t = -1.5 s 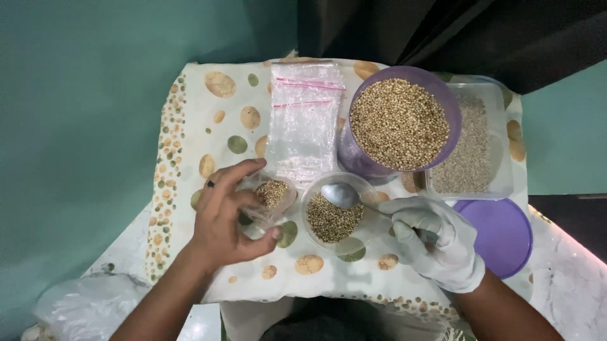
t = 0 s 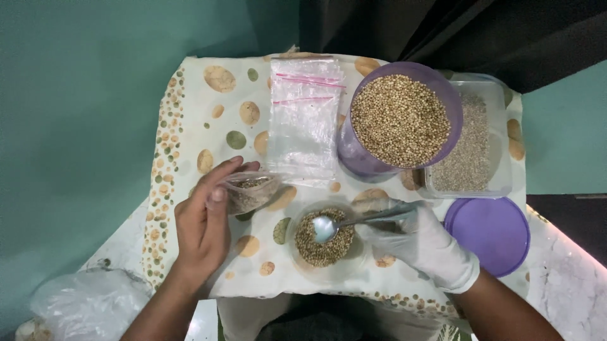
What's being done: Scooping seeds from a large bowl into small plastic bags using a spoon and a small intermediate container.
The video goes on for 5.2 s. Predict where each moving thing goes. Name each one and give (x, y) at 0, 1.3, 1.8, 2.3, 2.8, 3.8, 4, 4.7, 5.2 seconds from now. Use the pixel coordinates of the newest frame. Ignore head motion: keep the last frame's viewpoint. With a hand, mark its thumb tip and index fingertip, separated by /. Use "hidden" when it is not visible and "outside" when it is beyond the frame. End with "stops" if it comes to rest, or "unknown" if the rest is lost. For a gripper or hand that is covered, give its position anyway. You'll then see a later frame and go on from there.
metal spoon: (365, 219) (358, 243) stops
small round clear container: (328, 241) (323, 267) stops
small zip bag of seeds: (249, 191) (352, 195) (356, 190) (354, 191) (354, 193) (349, 191) (348, 191) (352, 178) (353, 186)
left hand: (220, 192)/(242, 162) (329, 172)/(358, 159) (312, 184)/(322, 155) (312, 184)/(324, 151) (312, 174)/(314, 140) (323, 186)/(331, 174) (310, 179)/(321, 173) (334, 203)/(320, 185) (331, 218)/(330, 191)
right hand: (361, 228)/(353, 205) (362, 171)/(341, 162) (354, 217)/(346, 176) (339, 229)/(343, 183) (339, 231)/(345, 185) (355, 211)/(356, 184) (351, 209)/(353, 183) (346, 222)/(353, 195) (344, 212)/(353, 192)

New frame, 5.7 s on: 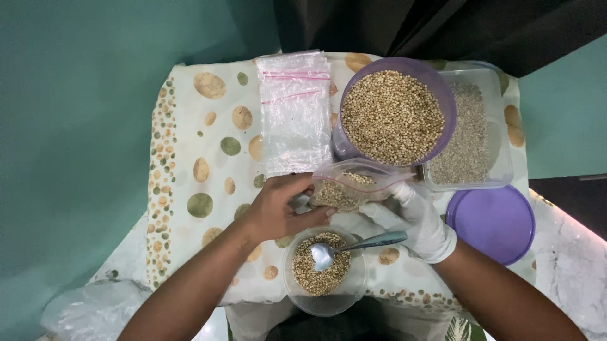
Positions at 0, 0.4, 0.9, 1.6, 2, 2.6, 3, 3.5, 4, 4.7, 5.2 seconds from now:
small zip bag of seeds: (349, 188) (341, 193) (341, 196) (333, 200) (345, 188) (349, 176) (351, 185) (347, 195) (344, 196) (333, 196) (261, 191)
left hand: (332, 212)/(332, 185) (328, 206)/(324, 169) (312, 191)/(320, 182) (314, 191)/(319, 186) (329, 222)/(321, 166) (337, 212)/(316, 192) (330, 219)/(327, 188) (334, 213)/(336, 177) (335, 213)/(336, 175) (336, 213)/(336, 182) (268, 203)/(256, 179)
right hand: (361, 211)/(366, 185) (353, 210)/(358, 190) (355, 200)/(357, 192) (347, 225)/(340, 177) (357, 201)/(361, 183) (356, 226)/(364, 185) (360, 225)/(365, 184) (385, 204)/(385, 178) (382, 202)/(380, 180) (365, 203)/(359, 176) (353, 207)/(350, 173)

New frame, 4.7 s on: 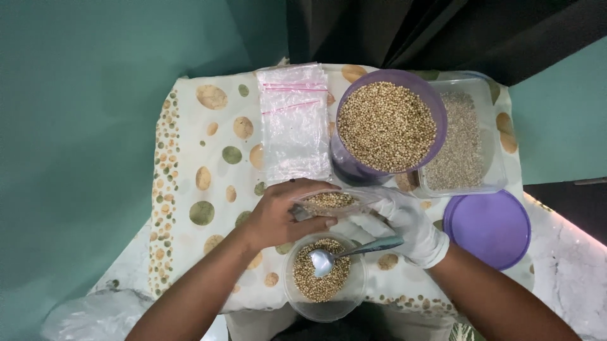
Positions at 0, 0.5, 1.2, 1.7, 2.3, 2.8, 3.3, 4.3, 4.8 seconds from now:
metal spoon: (357, 250) (357, 250) (357, 250) (357, 250) (357, 250) (357, 250) (358, 238) (391, 203) (391, 203)
small round clear container: (324, 277) (324, 277) (324, 277) (324, 277) (324, 277) (324, 277) (333, 271) (328, 226) (328, 226)
small zip bag of seeds: (332, 203) (262, 199) (249, 214) (253, 210) (257, 223) (244, 205) (246, 200) (273, 248) (281, 250)
left hand: (335, 220)/(335, 189) (269, 210)/(257, 187) (256, 232)/(232, 192) (261, 223)/(254, 190) (269, 237)/(257, 201) (251, 213)/(244, 186) (256, 215)/(245, 184) (266, 261)/(265, 225) (290, 285)/(288, 235)
right hand: (363, 210)/(357, 183) (352, 213)/(348, 181) (353, 208)/(345, 195) (354, 209)/(346, 199) (364, 226)/(356, 215) (384, 291)/(371, 265) (387, 233)/(359, 241) (358, 261)/(351, 232) (302, 248)/(307, 239)

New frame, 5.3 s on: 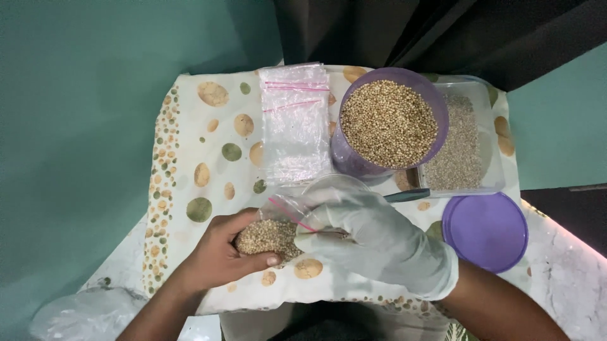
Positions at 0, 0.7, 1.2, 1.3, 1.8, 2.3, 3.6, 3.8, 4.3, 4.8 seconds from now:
small zip bag of seeds: (275, 230) (268, 212) (275, 210) (275, 211) (281, 223) (271, 223) (280, 238) (279, 237) (279, 218) (282, 212)
left hand: (277, 260)/(277, 220) (240, 221)/(251, 195) (265, 253)/(248, 186) (262, 254)/(247, 191) (260, 261)/(250, 205) (243, 267)/(235, 191) (292, 265)/(294, 202) (292, 267)/(298, 200) (296, 247)/(286, 188) (297, 238)/(284, 176)
right hand: (299, 241)/(303, 230) (314, 198)/(319, 216) (321, 190)/(329, 216) (320, 190)/(328, 218) (321, 194)/(306, 190) (311, 198)/(304, 209) (295, 239)/(287, 223) (300, 248)/(289, 218) (352, 244)/(342, 217) (396, 213)/(399, 196)

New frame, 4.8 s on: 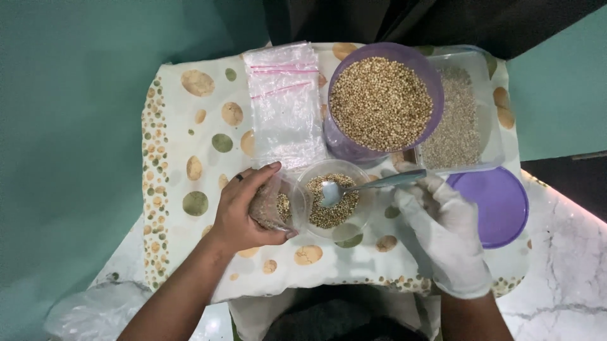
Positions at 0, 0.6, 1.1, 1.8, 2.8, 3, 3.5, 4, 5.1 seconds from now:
metal spoon: (373, 185) (375, 196) (396, 197) (354, 216) (334, 222) (339, 224) (356, 216) (352, 219) (335, 215)
right hand: (394, 198)/(397, 179) (408, 192)/(406, 186) (455, 194)/(445, 191) (416, 250)/(406, 237) (379, 243)/(376, 231) (383, 238)/(379, 229) (406, 234)/(407, 228) (423, 260)/(417, 239) (378, 245)/(372, 232)

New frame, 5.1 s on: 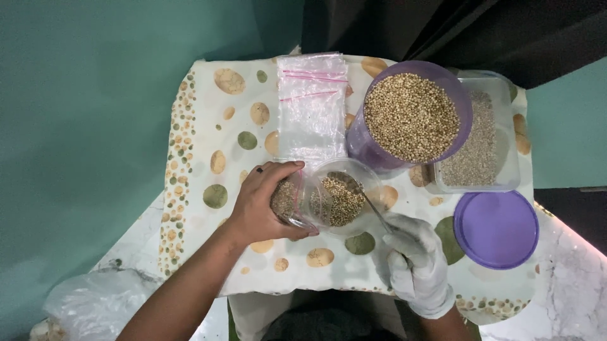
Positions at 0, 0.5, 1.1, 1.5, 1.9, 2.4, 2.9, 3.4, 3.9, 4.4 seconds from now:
metal spoon: (376, 212) (373, 224) (371, 230) (371, 237) (374, 232) (383, 229) (385, 222) (359, 230) (388, 207) (379, 208)
right hand: (395, 252)/(390, 238) (393, 256)/(385, 241) (406, 261)/(395, 246) (402, 269)/(392, 256) (388, 262)/(400, 254) (401, 261)/(399, 256) (407, 258)/(407, 255) (381, 284)/(384, 275) (408, 258)/(399, 244) (391, 246)/(391, 237)

